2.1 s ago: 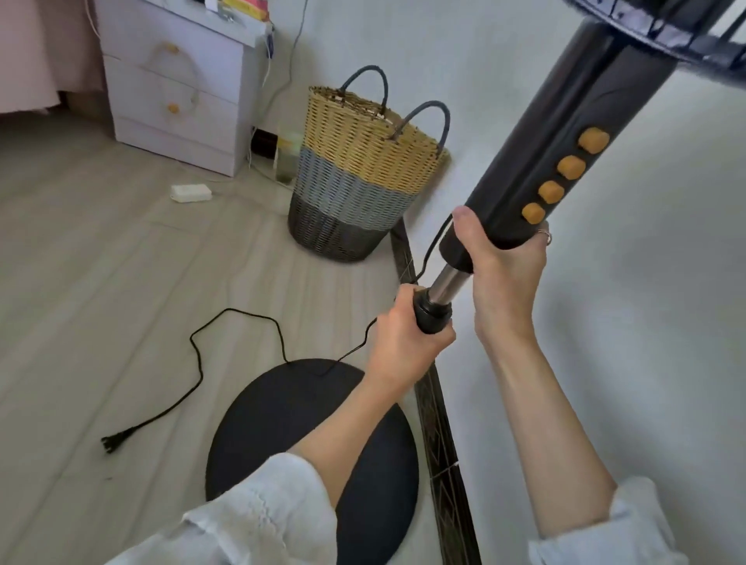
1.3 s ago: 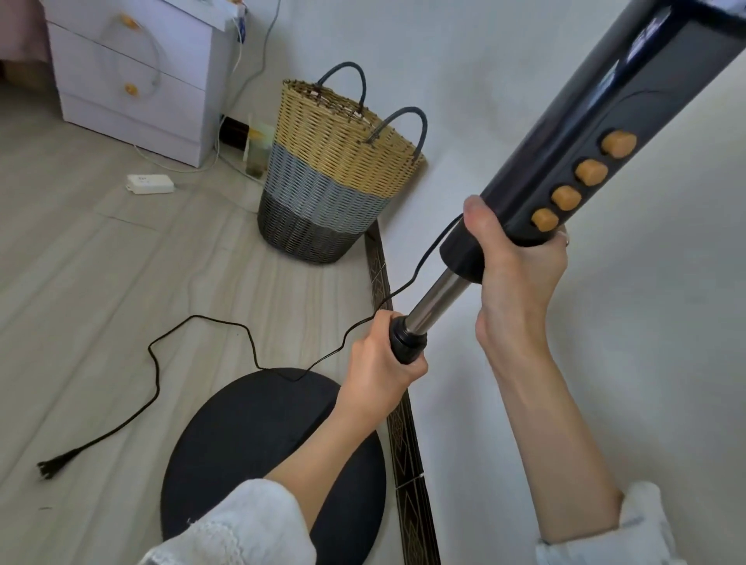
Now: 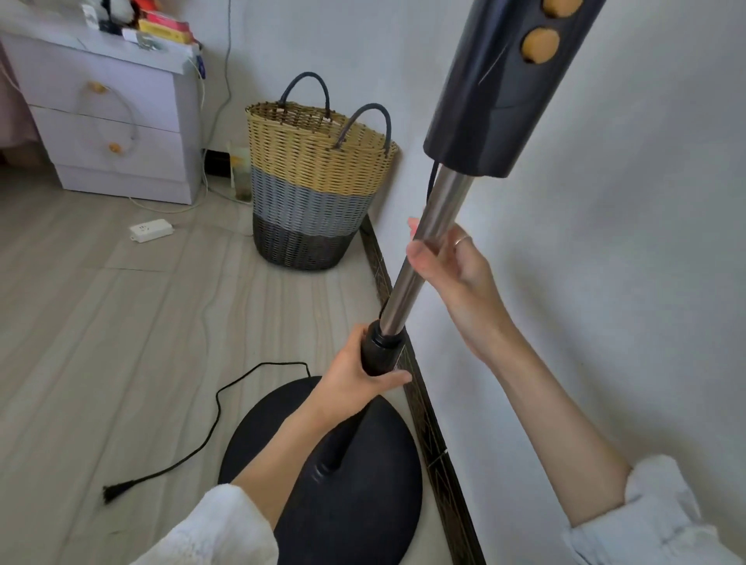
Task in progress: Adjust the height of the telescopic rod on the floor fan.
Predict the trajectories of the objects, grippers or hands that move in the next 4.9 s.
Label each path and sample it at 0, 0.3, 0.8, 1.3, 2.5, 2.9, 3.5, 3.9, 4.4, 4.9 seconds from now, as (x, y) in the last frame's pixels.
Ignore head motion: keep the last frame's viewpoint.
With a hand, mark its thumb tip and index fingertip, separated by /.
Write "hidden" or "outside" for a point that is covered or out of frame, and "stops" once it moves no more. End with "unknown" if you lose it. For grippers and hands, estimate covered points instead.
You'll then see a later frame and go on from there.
black floor fan: (449, 192) (433, 204) (419, 209) (415, 210) (408, 212) (408, 212) (408, 212) (413, 210) (408, 207) (401, 207)
left hand: (411, 373)/(393, 334) (385, 387)/(386, 355) (382, 390)/(383, 361) (383, 388)/(384, 361) (380, 390)/(382, 363) (380, 388)/(379, 364) (378, 387)/(383, 360) (371, 390)/(383, 368) (381, 386)/(379, 358) (371, 385)/(378, 362)
right hand: (398, 243)/(411, 223) (383, 355)/(375, 320) (391, 357)/(404, 334) (375, 346)/(388, 313) (373, 352)/(379, 318) (360, 352)/(381, 322) (370, 353)/(376, 317) (363, 347)/(391, 334) (356, 339)/(385, 323) (360, 342)/(380, 322)

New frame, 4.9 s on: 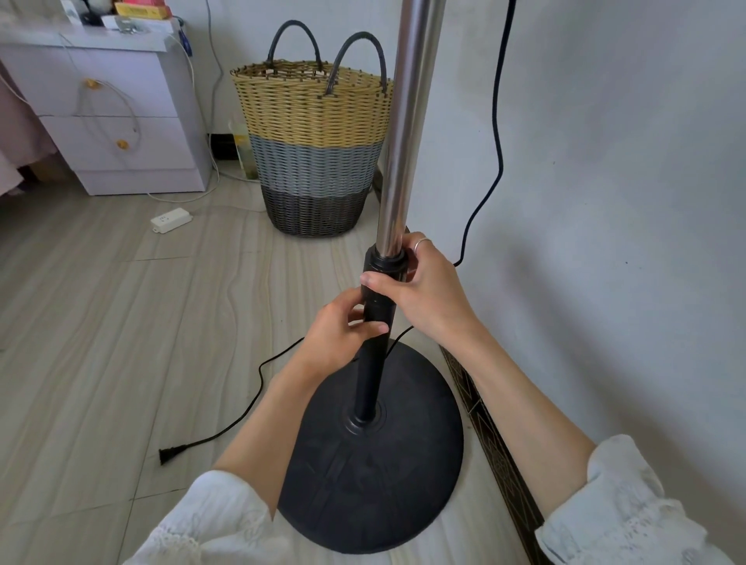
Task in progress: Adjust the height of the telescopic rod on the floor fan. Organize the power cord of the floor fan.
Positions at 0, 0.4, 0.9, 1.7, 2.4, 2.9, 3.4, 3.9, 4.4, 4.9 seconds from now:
black floor fan: (403, 140) (386, 145) (362, 123) (362, 123) (377, 57) (383, 87) (370, 80) (369, 75) (370, 73) (365, 86)
black power cord: (294, 345) (294, 345) (469, 236) hidden hidden hidden hidden hidden hidden hidden
left hand: (385, 322)/(389, 296) (383, 327)/(394, 300) (372, 112)/(374, 101) unknown
right hand: (360, 271)/(381, 248) (413, 252)/(406, 246) (463, 175)/(451, 183) unknown

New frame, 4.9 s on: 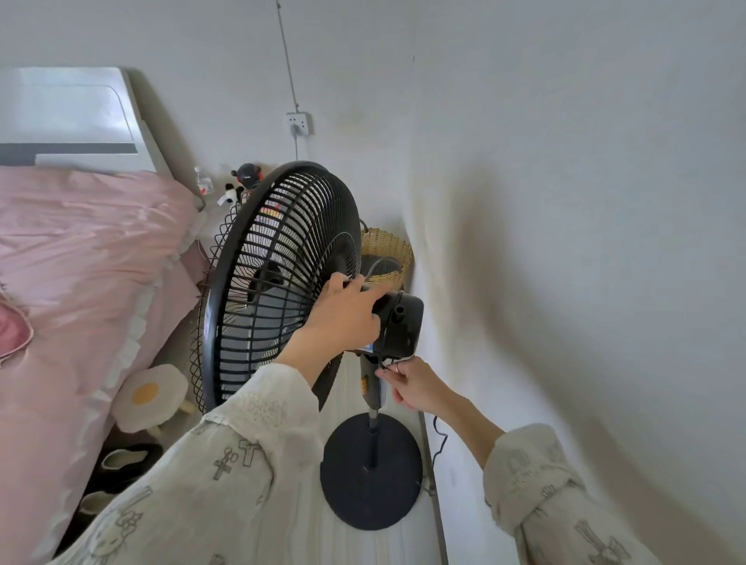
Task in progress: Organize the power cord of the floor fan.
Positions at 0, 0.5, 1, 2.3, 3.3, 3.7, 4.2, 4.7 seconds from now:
black floor fan: (371, 352) (371, 365) (369, 364) (376, 363) (374, 371) (373, 374) (372, 378) (375, 372)
black power cord: (436, 421) (411, 407) (394, 396) (422, 349) (383, 381) (430, 408) (453, 362) (444, 306)
left hand: (372, 311)/(389, 276) (386, 314)/(389, 287) (342, 322)/(363, 282) (345, 327)/(365, 289) (368, 326)/(376, 289) (365, 329)/(377, 291) stops
right hand: (383, 371)/(393, 389) (384, 369)/(384, 392) (363, 388)/(368, 398) (383, 319)/(368, 311) (370, 375)/(376, 408) (369, 386)/(375, 383) (419, 362)/(423, 362) (412, 307)/(410, 314)

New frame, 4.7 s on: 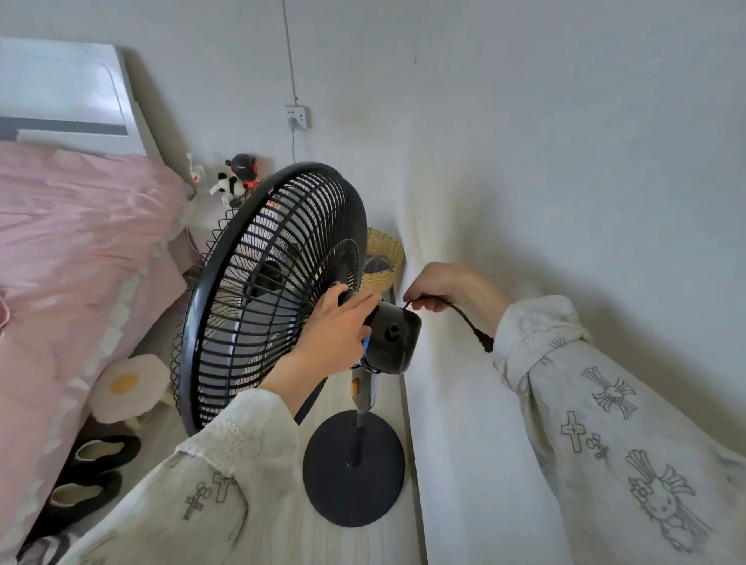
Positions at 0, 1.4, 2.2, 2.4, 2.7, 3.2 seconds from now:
black power cord: (443, 302) (386, 316) (386, 353) (388, 355) (383, 353) (380, 346)
left hand: (365, 324)/(378, 288) (364, 348)/(367, 273) (369, 347)/(382, 280) (375, 335)/(391, 288) (363, 334)/(387, 287) (366, 313)/(382, 290)
right hand: (411, 301)/(409, 308) (386, 310)/(386, 282) (384, 361)/(394, 368) (381, 360)/(397, 372) (368, 361)/(402, 345) (393, 351)/(406, 306)

